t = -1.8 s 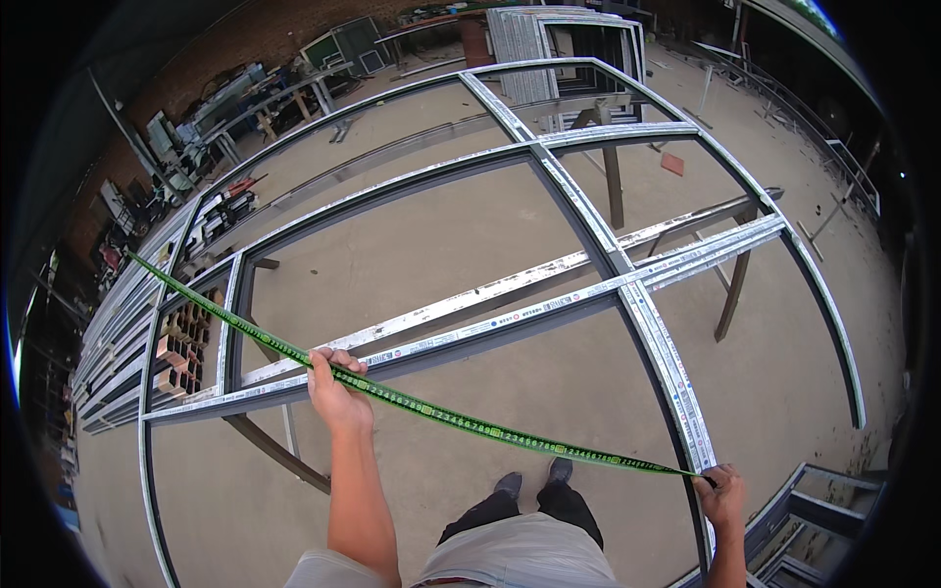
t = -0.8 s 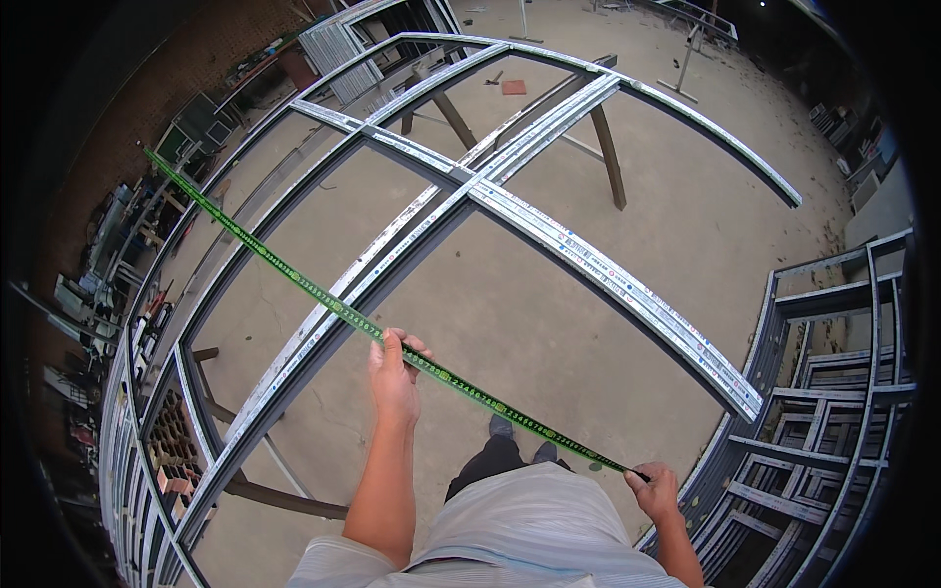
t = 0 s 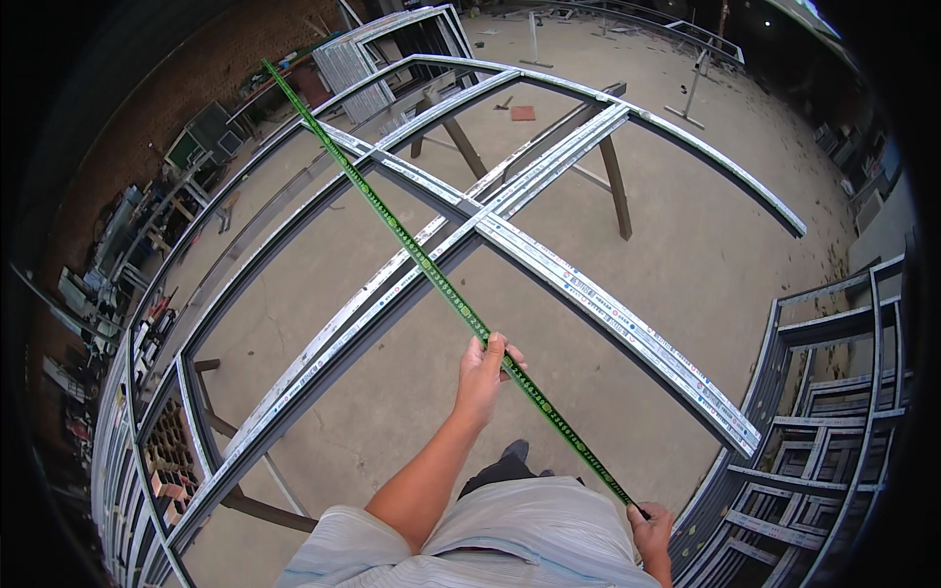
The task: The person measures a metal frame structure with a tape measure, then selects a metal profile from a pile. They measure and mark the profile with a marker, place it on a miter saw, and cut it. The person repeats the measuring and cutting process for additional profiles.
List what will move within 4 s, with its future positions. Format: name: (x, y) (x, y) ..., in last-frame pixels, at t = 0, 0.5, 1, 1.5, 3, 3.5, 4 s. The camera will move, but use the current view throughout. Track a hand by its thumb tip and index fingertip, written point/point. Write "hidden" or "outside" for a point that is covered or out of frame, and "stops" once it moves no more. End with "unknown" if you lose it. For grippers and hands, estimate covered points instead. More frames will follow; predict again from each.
green tape measure: (459, 304) (457, 288) (572, 339) (725, 386) (817, 253) (823, 202) (812, 168)
left hand: (496, 333)/(504, 345) (491, 312)/(498, 323) (577, 335)/(578, 343) (736, 399)/(730, 406) (827, 259)/(821, 264) (818, 182)/(817, 189) (803, 149)/(802, 155)
right hand: (631, 510)/(635, 516) (618, 499)/(622, 502) (634, 520)/(630, 523) (716, 535)/(711, 538) (834, 351)/(830, 357) (842, 273)/(840, 280) (834, 223)/(832, 229)

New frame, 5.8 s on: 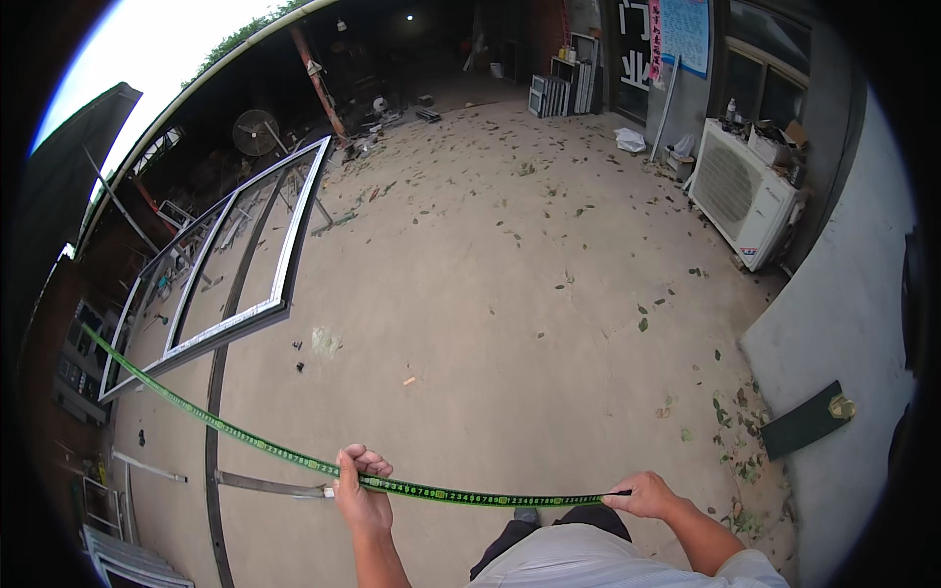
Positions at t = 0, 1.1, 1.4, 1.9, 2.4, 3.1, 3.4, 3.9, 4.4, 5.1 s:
green tape measure: (346, 473) (363, 188) (378, 148) (390, 118) (389, 108) (390, 98) stops
left hand: (340, 458)/(361, 456) (367, 172)/(374, 176) (380, 139)/(385, 142) (385, 110)/(388, 113) (384, 102)/(387, 104) (385, 95)/(387, 98) (382, 102)/(383, 104) (370, 99)/(371, 100) (360, 102)/(361, 102) (358, 119)/(361, 119)
right hand: (606, 505)/(611, 503) (529, 213)/(536, 215) (520, 178)/(525, 182) (497, 138)/(501, 141) (478, 119)/(482, 121) (462, 95)/(465, 96) (453, 92)/(456, 92) (433, 85)/(436, 85) (417, 80)/(419, 81) (400, 79)/(402, 78)

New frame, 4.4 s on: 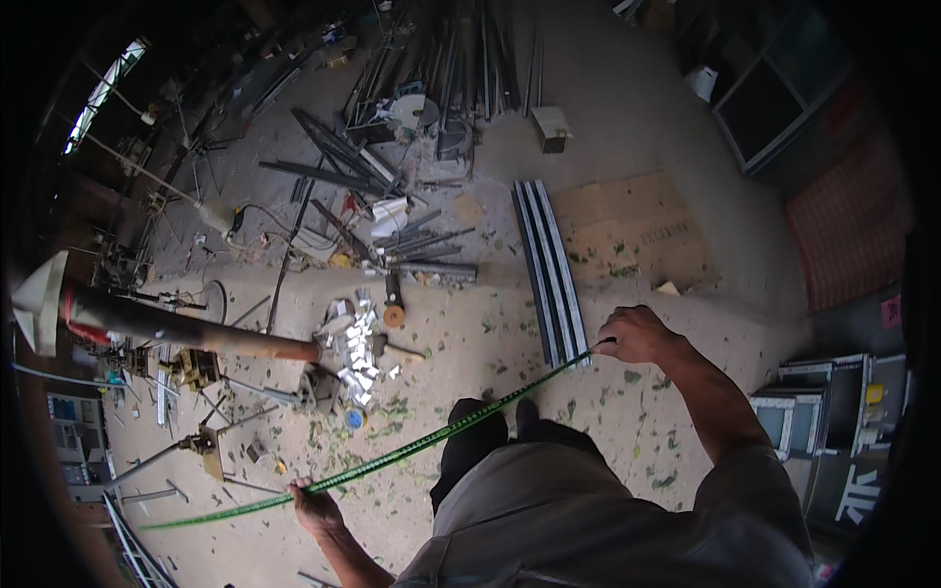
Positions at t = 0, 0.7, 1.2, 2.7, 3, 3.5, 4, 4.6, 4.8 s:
green tape measure: (382, 462) (404, 327) (430, 246) (498, 144) (501, 147) (497, 182) (497, 181) (502, 184) (504, 188)
left hand: (289, 485)/(297, 484) (305, 413)/(313, 410) (352, 325)/(360, 331) (466, 171)/(471, 165) (479, 162)/(484, 159) (481, 187)/(490, 193) (448, 144)/(451, 156) (472, 115)/(470, 127) (478, 118)/(477, 127)
right hand: (600, 352)/(609, 343) (504, 145)/(511, 139) (485, 95)/(491, 91) (485, 58)/(486, 58) (482, 70)/(483, 70) (477, 114)/(478, 114) (493, 138)/(495, 135) (500, 139)/(500, 138) (501, 142)/(501, 142)

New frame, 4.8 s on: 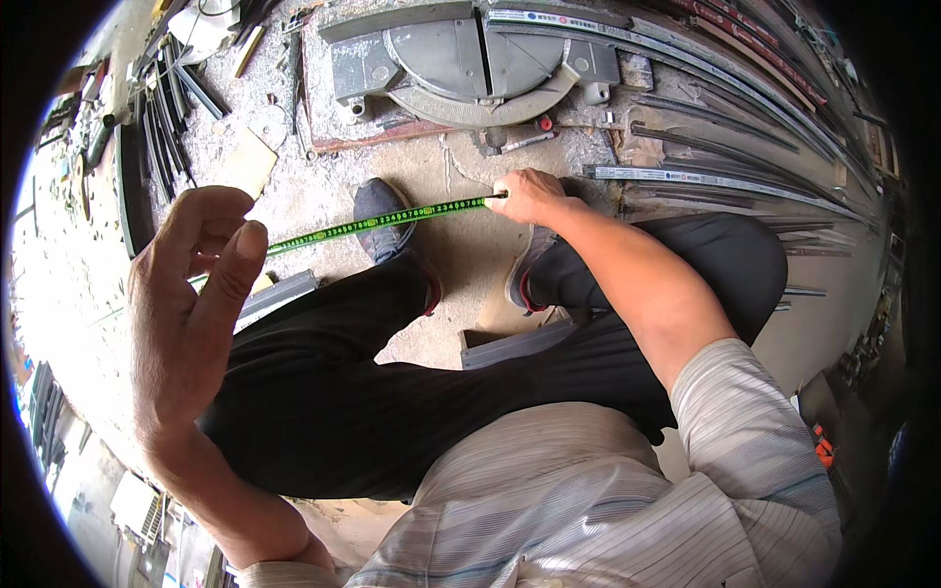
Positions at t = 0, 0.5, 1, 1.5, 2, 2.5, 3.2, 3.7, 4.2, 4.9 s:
green tape measure: (324, 235) (325, 227) (349, 209) (354, 203) stops
dark metal profile with white label strip: (790, 291) (790, 291) (790, 291) (790, 291) (790, 291) (758, 297) (788, 310) (784, 256) (776, 248) (792, 279)
left hand: (260, 216)/(241, 209) (259, 167)/(242, 176) (275, 142)/(262, 150) (202, 127)/(211, 139) (143, 173)/(146, 204) (191, 160)/(193, 167) (230, 140)/(229, 152) (405, 134)/(383, 139) (632, 168)/(648, 124) (503, 191)/(503, 167)
right hand: (491, 206)/(503, 200) (482, 201)/(487, 183) (523, 189)/(522, 178) (802, 222)/(789, 228) (621, 280)/(613, 292) (602, 263)/(608, 283) (672, 268)/(663, 269) (752, 205)/(745, 206) (662, 191)/(669, 172) (694, 205)/(688, 206)

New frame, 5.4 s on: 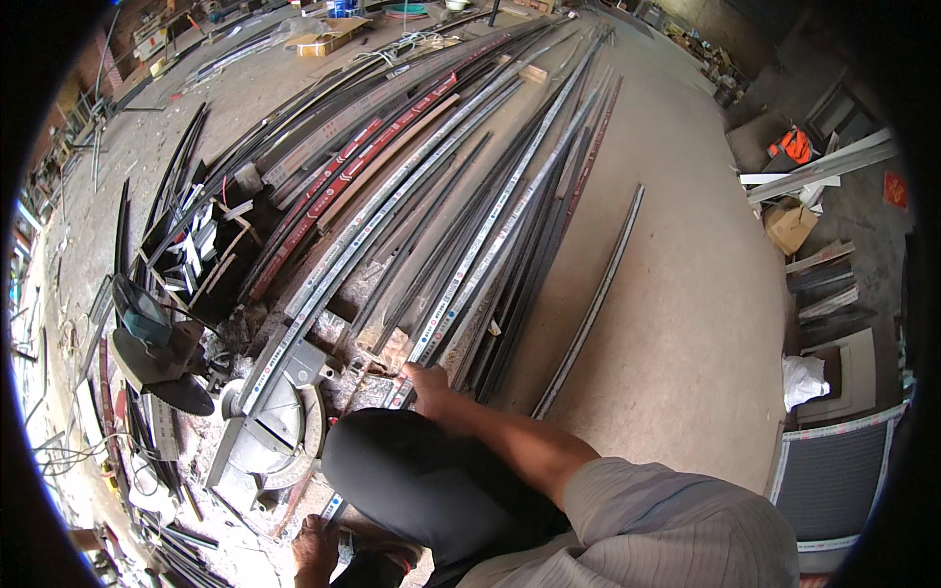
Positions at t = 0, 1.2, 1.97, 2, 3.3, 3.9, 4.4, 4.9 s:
dark metal profile with white label strip: (468, 291) (384, 301) (309, 317) (302, 323) (250, 316) (314, 272) (243, 340) (236, 393)
left hand: (336, 530)/(319, 525) (324, 545)/(311, 542) (282, 520)/(269, 512) (281, 517)/(269, 507) (255, 484)/(226, 484) (252, 488)/(228, 484) (258, 489)/(245, 485) (262, 506)/(246, 501)
right hand: (400, 366)/(401, 366) (357, 385)/(368, 386) (325, 368)/(325, 375) (328, 365)/(327, 373) (303, 338)/(328, 356) (303, 343)/(317, 361) (314, 340)/(336, 355) (335, 321)/(350, 334)

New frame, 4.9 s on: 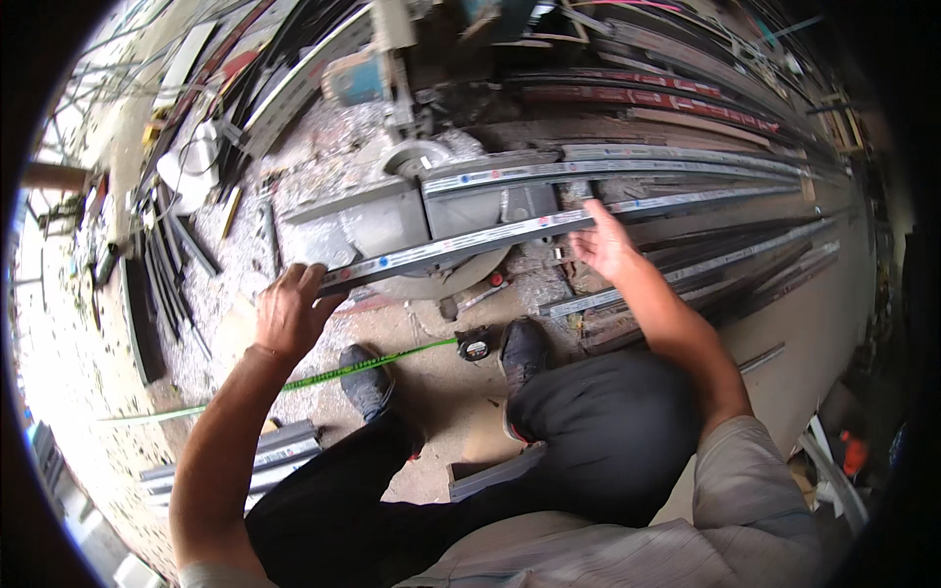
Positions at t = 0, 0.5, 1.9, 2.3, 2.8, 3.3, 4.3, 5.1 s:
dark metal profile with white label strip: (581, 219) (543, 249) (427, 315) (425, 314) (428, 317) (427, 319) (424, 309) (426, 306)
left hand: (342, 298)/(325, 275) (348, 336)/(337, 295) (360, 371)/(352, 323) (365, 372)/(353, 322) (363, 375)/(353, 324) (363, 369)/(352, 331) (358, 358)/(355, 329) (358, 354)/(356, 327)
right hand: (585, 199)/(576, 219) (636, 204)/(630, 230) (471, 321)/(480, 277) (466, 324)/(476, 281) (473, 323)/(478, 285) (478, 326)/(471, 286) (473, 321)/(456, 287) (471, 320)/(461, 289)

